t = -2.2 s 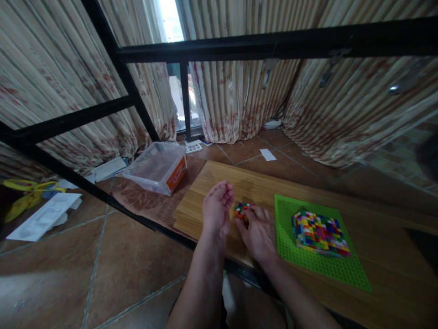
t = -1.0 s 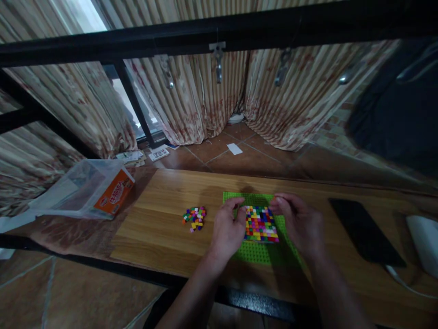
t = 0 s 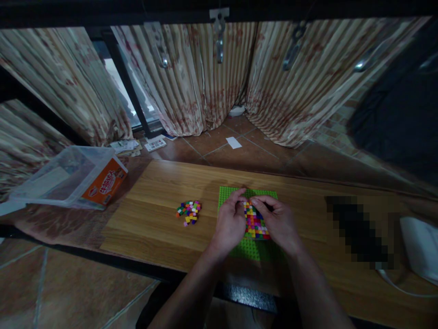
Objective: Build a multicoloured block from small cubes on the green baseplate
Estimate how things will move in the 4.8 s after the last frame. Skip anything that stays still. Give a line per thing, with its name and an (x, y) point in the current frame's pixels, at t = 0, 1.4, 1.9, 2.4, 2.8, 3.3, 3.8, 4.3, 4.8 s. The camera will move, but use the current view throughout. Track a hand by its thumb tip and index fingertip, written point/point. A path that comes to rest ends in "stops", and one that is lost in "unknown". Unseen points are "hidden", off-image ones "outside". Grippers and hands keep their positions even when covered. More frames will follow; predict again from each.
small purple cube: hidden hidden hidden hidden hidden (235, 205) (231, 207) (239, 205) (250, 201)
left hand: (241, 202)/(248, 191) (186, 186)/(185, 179) (176, 187)/(176, 182) (181, 187)/(180, 185) (194, 190)/(193, 187) (237, 207)/(238, 207) (232, 203)/(234, 214) (235, 202)/(237, 211) (236, 208)/(236, 199)

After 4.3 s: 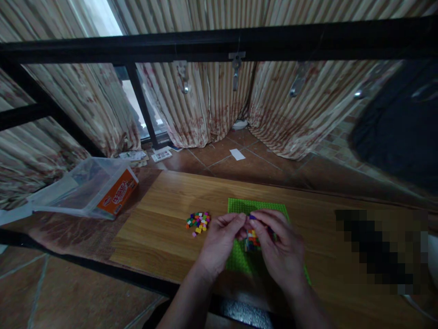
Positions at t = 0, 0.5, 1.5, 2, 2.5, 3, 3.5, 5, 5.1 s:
small purple cube: (252, 218) (261, 214) hidden hidden hidden hidden hidden hidden hidden
small pink cube: hidden hidden hidden hidden hidden hidden (235, 213) (257, 215) (258, 215)
left hand: (248, 215)/(250, 224) (247, 220)/(247, 212) (255, 226)/(261, 217) (236, 220)/(240, 211) (204, 217)/(208, 216) (206, 218)/(211, 220) (234, 213)/(237, 210) (256, 216)/(258, 213) (256, 216)/(259, 213)
right hand: (257, 221)/(252, 216) (263, 216)/(260, 216) (258, 215)/(255, 216) (259, 214)/(256, 214) (268, 213)/(264, 214) (268, 212)/(265, 214) (281, 206)/(274, 207) (264, 212)/(258, 213) (263, 213)/(257, 215)

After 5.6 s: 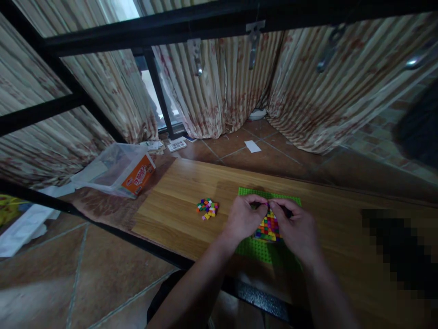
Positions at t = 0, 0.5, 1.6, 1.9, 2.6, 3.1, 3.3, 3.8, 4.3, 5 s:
left hand: (265, 205)/(272, 205) (266, 208)/(271, 206) (207, 201)/(212, 204) (201, 206)/(207, 202) (199, 212)/(201, 209) (203, 213)/(205, 207) (206, 214)/(206, 207) (209, 207)/(210, 204) (255, 215)/(253, 212) (259, 212)/(254, 208)
right hand: (272, 203)/(266, 204) (269, 204)/(267, 204) (268, 205)/(265, 205) (268, 205)/(265, 205) (268, 205)/(266, 206) (268, 205)/(267, 206) (268, 205)/(266, 206) (268, 204)/(266, 204) (257, 213)/(251, 206) (260, 213)/(253, 212)

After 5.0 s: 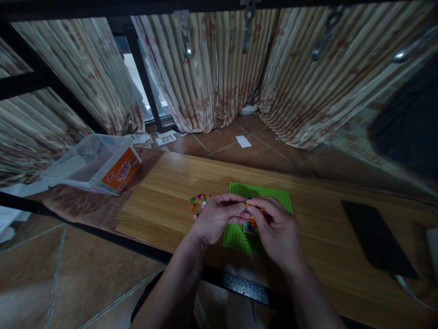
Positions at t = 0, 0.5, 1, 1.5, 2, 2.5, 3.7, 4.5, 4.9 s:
small orange cube: (247, 206) (275, 196) (267, 199) (266, 199) (265, 199) hidden (268, 199) stops
small green cube: hidden hidden hidden hidden hidden (248, 202) (286, 195) (273, 200) (273, 201)
left hand: (251, 206)/(245, 203) (242, 198)/(239, 196) (245, 202)/(246, 200) (248, 205)/(249, 202) (250, 204)/(249, 201) (250, 203)/(249, 198) (246, 198)/(243, 195) (249, 202)/(246, 199) (251, 204)/(248, 200)
right hand: (251, 207)/(244, 206) (276, 200)/(271, 199) (273, 200)/(268, 201) (270, 200)/(267, 199) (267, 200)/(266, 199) (266, 198)/(263, 196) (290, 196)/(284, 196) (274, 200)/(269, 202) (272, 200)/(269, 202)

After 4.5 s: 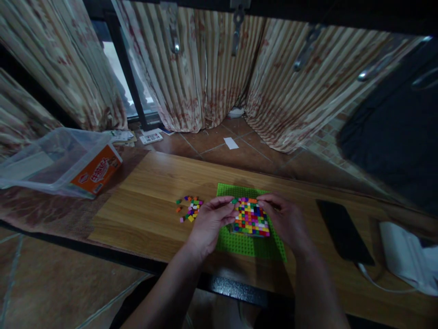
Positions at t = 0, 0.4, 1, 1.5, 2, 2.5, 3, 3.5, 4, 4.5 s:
small teal-green cube: (234, 201) (235, 202) (241, 201) (241, 202) (259, 196) (263, 199) (260, 200) stops
small white cube: hidden hidden (238, 205) (237, 203) (233, 201) (232, 201) (231, 201) (231, 199) (239, 197) (241, 198)
left hand: (236, 204)/(233, 200) (238, 205)/(235, 201) (245, 208)/(240, 199) (242, 207)/(243, 202) (238, 203)/(238, 197) (234, 202)/(235, 201) (235, 203)/(236, 201) (234, 201)/(237, 199) (241, 200)/(243, 195) (243, 201)/(245, 198)
right hand: (260, 201)/(255, 203) (258, 201)/(255, 202) (248, 203)/(243, 200) (243, 205)/(237, 203) (262, 199)/(256, 198) (267, 202)/(260, 202) (264, 202)/(258, 203) (262, 203)/(256, 203) stops

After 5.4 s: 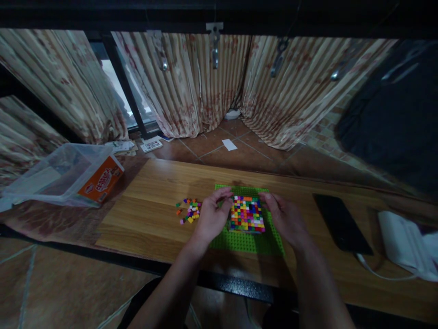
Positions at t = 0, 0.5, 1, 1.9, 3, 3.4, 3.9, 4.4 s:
small dark violet cube: hidden hidden hidden (240, 198) (260, 198) stops
left hand: (232, 200)/(234, 190) (186, 198)/(193, 194) (196, 208)/(203, 209) (229, 200)/(229, 199) (229, 202)/(228, 197) (231, 203)/(231, 198) (232, 206)/(233, 198) (202, 199)/(208, 195)
right hand: (266, 194)/(256, 195) (272, 192)/(266, 194) (265, 193)/(262, 196) (243, 202)/(239, 198) (262, 198)/(259, 199) (260, 200)/(256, 201) (258, 201)/(256, 200) (271, 196)/(270, 194)

